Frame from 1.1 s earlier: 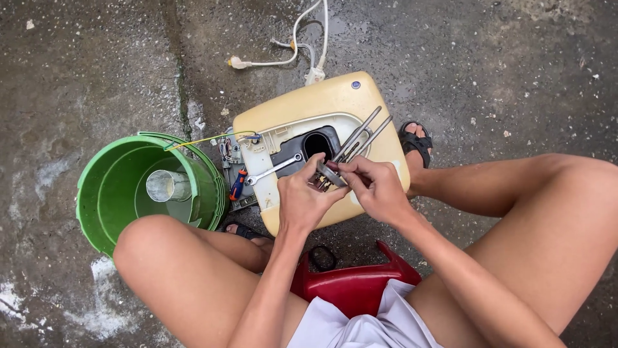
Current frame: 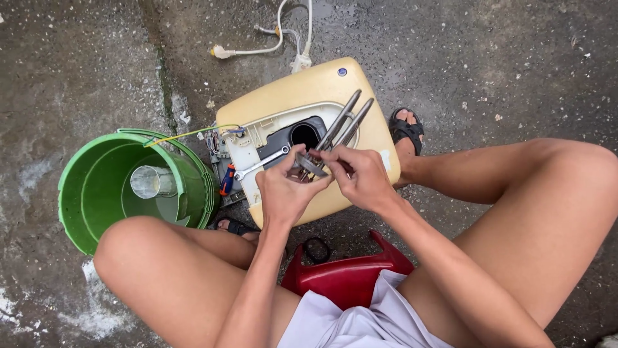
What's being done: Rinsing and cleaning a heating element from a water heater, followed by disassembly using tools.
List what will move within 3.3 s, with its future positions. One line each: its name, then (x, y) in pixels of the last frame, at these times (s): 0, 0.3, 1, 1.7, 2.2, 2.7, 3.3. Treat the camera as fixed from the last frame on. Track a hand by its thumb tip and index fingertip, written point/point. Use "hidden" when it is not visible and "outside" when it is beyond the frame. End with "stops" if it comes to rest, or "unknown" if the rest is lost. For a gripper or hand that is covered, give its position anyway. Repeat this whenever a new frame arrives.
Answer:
small dark red abrasive piece: (314, 154) (320, 143) (326, 137) (327, 139) (317, 156) (331, 140) (328, 142)
right hand: (331, 154)/(326, 156) (328, 153)/(324, 155) (330, 152)/(325, 154) (336, 153)/(331, 154) (331, 155)/(327, 157) (336, 156)/(330, 155) (338, 146)/(331, 144)

